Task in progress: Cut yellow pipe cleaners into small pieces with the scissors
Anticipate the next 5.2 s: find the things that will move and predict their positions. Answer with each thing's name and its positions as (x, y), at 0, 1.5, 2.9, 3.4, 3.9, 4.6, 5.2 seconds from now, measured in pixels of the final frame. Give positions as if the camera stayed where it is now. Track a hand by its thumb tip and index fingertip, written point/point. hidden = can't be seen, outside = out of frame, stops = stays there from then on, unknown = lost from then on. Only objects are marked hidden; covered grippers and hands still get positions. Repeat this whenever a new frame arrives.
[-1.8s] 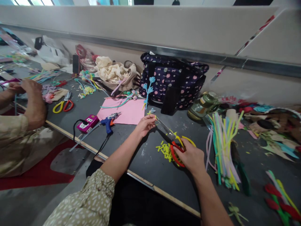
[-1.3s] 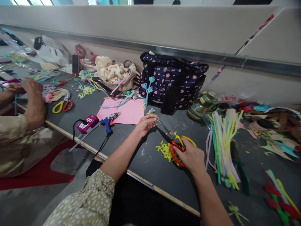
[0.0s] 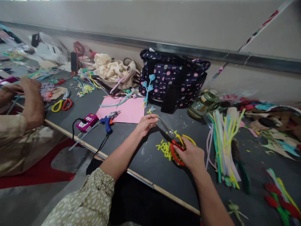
red and yellow handled scissors: (174, 138) (173, 138) (174, 138) (174, 138) (174, 139) (179, 133) (176, 136)

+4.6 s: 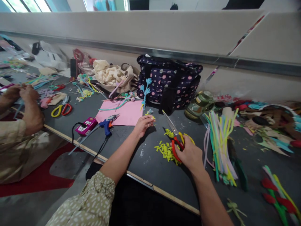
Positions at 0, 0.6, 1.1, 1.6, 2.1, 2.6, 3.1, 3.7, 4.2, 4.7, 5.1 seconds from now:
red and yellow handled scissors: (176, 134) (173, 136) (175, 135) (178, 134) (177, 134) (179, 133) (179, 133) (180, 133) (182, 133) stops
short yellow pipe cleaner piece: (154, 117) (159, 119) (154, 119) (156, 118) (152, 116) (164, 128) hidden hidden hidden hidden hidden
left hand: (154, 119)/(153, 119) (158, 121)/(157, 123) (153, 119)/(152, 120) (156, 121)/(154, 122) (154, 118)/(151, 119) (162, 129)/(163, 127) (161, 133)/(157, 136) (165, 136)/(166, 136) (157, 129)/(162, 119) (161, 127)/(167, 118) (162, 132)/(162, 131)
right hand: (173, 143)/(180, 137) (173, 143)/(179, 142) (175, 142)/(181, 142) (177, 141)/(183, 141) (176, 140)/(183, 142) (178, 139)/(184, 140) (179, 139)/(184, 140) (178, 139)/(185, 141) (182, 137)/(188, 140) stops

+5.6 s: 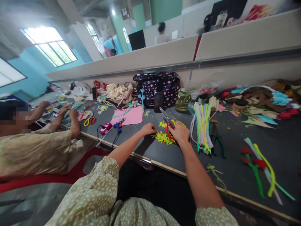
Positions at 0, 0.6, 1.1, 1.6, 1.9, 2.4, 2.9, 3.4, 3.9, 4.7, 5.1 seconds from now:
red and yellow handled scissors: (169, 123) (165, 125) (163, 126) stops
short yellow pipe cleaner piece: (156, 132) (151, 119) (148, 115) (147, 115) (147, 115) (147, 115) (146, 115) (146, 116) (147, 116) (147, 116) (145, 115)
left hand: (157, 132)/(155, 132) (152, 120)/(152, 119) (149, 117)/(149, 116) (147, 116)/(148, 116) (148, 116)/(148, 116) (147, 116)/(148, 116) (147, 116)/(147, 116) (147, 117)/(147, 116) (148, 117)/(148, 117) (148, 117)/(148, 118) (145, 116)/(145, 116)
right hand: (169, 126)/(174, 126) (165, 128)/(169, 127) (162, 130)/(167, 127) stops

